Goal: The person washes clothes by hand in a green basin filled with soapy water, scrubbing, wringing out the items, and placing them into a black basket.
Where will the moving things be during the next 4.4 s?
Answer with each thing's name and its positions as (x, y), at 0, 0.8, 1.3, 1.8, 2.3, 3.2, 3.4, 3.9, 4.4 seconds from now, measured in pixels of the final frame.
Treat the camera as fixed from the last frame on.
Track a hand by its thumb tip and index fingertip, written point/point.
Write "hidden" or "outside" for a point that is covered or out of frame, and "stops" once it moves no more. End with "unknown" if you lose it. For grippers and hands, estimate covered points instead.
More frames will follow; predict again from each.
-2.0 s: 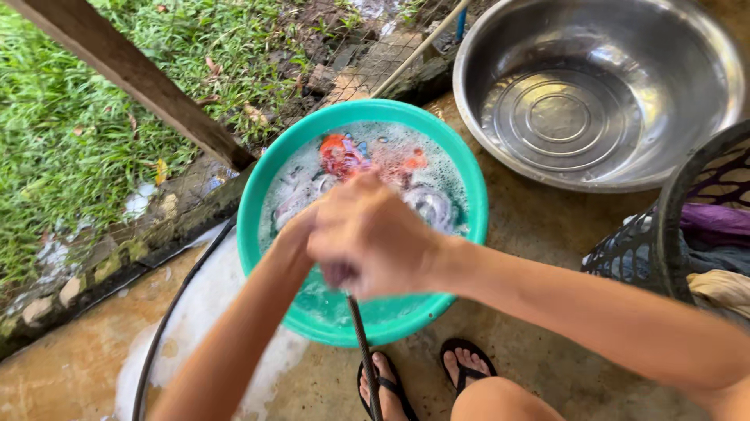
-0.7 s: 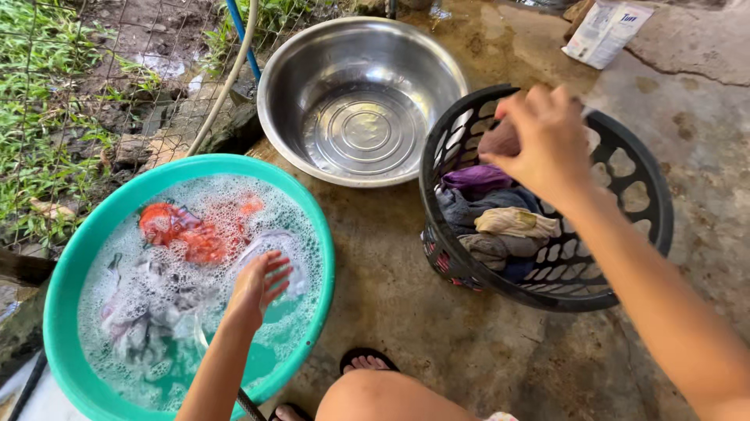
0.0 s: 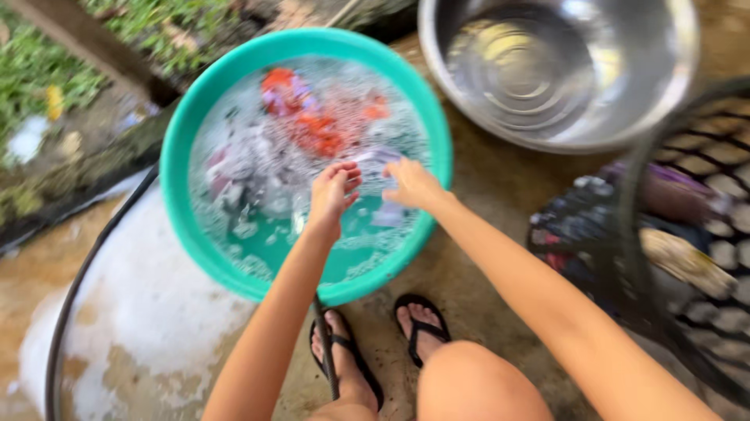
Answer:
pale lavender cloth: (379, 175) (387, 175) (353, 239) (340, 222) (518, 9) (268, 142) (290, 168) (296, 210) (325, 205)
left hand: (345, 171)/(355, 166) (371, 205)/(364, 186) (353, 217)/(329, 190) (358, 246)/(310, 160) (347, 207)/(321, 129) (206, 183)/(244, 163) (191, 201)/(255, 152) (184, 181)/(250, 162) (337, 154)/(356, 171)
right hand: (384, 197)/(386, 173) (371, 57)/(347, 51) (361, 230)/(353, 213) (310, 199)/(328, 198) unknown

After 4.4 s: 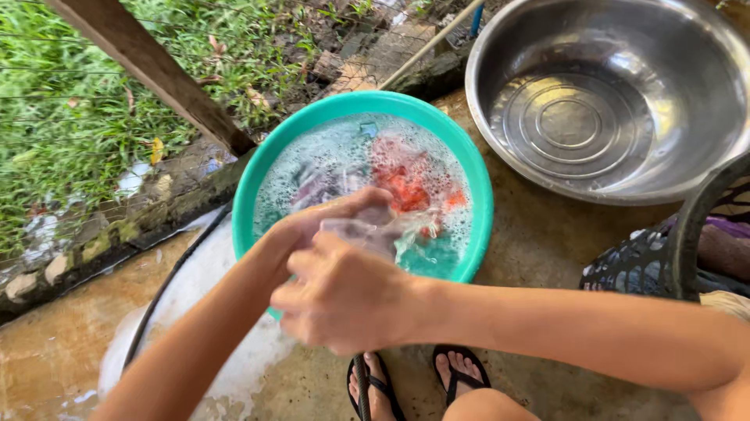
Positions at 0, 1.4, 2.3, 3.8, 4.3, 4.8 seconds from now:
pale lavender cloth: (361, 234) outside outside stops
orange towel: (404, 187) (404, 187) (404, 187) (408, 249) (367, 209) (551, 77)
left hand: (375, 193)/(390, 208) (411, 183)/(427, 191) (391, 211)/(399, 210) (412, 271)/(409, 269) (409, 251)/(322, 163) (444, 248)/(439, 195)
right hand: (310, 328)/(308, 318) outside (460, 218)/(465, 196) (426, 274)/(418, 257) (312, 167)/(307, 141) unknown

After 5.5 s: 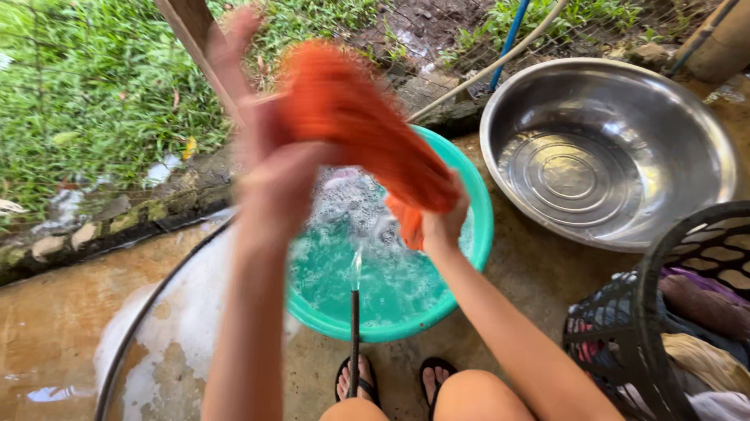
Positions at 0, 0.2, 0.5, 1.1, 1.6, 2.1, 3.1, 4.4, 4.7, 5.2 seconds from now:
orange towel: (363, 134) (367, 159) (362, 156) (392, 187) (358, 207) (402, 224) (393, 145) outside (719, 305) (697, 312)
left hand: (332, 164)/(262, 59) (277, 172)/(251, 160) (350, 199)/(386, 188) (363, 154)/(375, 134) (355, 153)/(378, 172) (424, 200)/(413, 185) (329, 133)/(338, 139) (406, 223)/(415, 225) (405, 225)/(413, 221) (379, 242)/(385, 240)
right hand: (416, 185)/(420, 177) (426, 128)/(429, 133) (386, 124)/(382, 125) (455, 223)/(401, 229) (359, 228)/(366, 220) (358, 282)/(355, 276) (390, 168)/(392, 97) outside outside (435, 237)/(430, 222)

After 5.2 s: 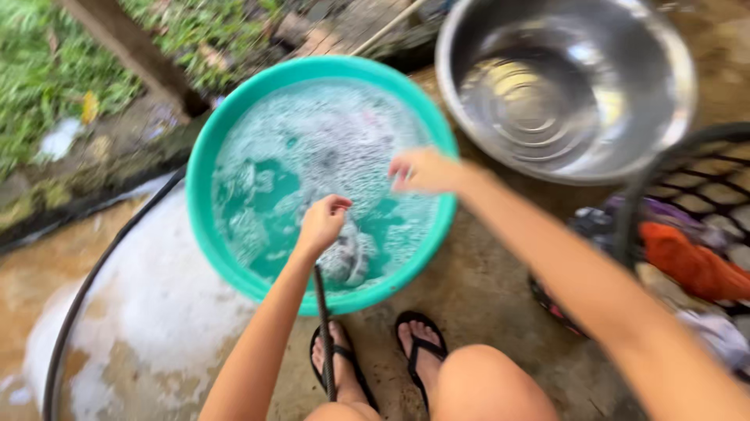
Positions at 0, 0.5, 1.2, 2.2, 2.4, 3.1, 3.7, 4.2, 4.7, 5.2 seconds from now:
grey and white striped cloth: (347, 254) (351, 264) (362, 117) (268, 95) (303, 107) (345, 170) (371, 205) (430, 175) (657, 274) (703, 312)
left hand: (342, 207)/(348, 203) (329, 238)/(329, 220) (332, 185)/(339, 167) (278, 181)/(304, 145) (220, 172)/(282, 130) (281, 120)/(337, 138) (391, 198)/(384, 198) (389, 125)/(406, 140) (448, 152)/(463, 159) (317, 201)/(328, 199)
right hand: (404, 196)/(397, 179) (377, 282)/(373, 270) (392, 99)/(379, 65) (300, 66)/(312, 11) (350, 91)/(381, 45) (341, 146)/(348, 133) (301, 272)/(309, 260) (448, 214)/(449, 202) (710, 265)/(743, 256) (375, 240)/(361, 212)

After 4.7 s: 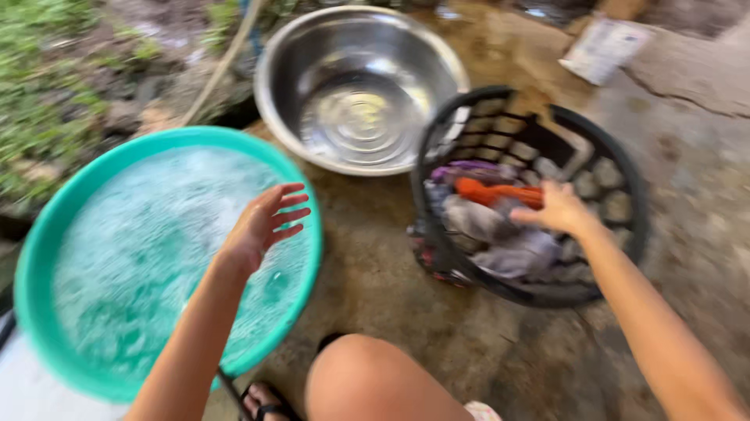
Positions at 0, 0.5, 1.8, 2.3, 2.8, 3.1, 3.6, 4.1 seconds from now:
grey and white striped cloth: (478, 219) (497, 232) stops
purple and white striped cloth: (244, 208) (244, 208) (218, 253) (202, 231) (263, 277) (278, 274) (484, 147) (482, 187)
left hand: (282, 187)/(302, 187) (193, 277)/(206, 270) (110, 228)/(157, 206) (142, 216)/(180, 208) (279, 236)/(274, 269) (297, 243)/(290, 254) (209, 218)/(239, 223) (230, 172)/(238, 167)
right hand: (511, 197)/(527, 182) (276, 290)/(253, 269) (270, 231)/(244, 219) (174, 201)/(174, 185) (250, 342)/(249, 339) (253, 330)/(256, 323) (495, 92)/(494, 100) outside

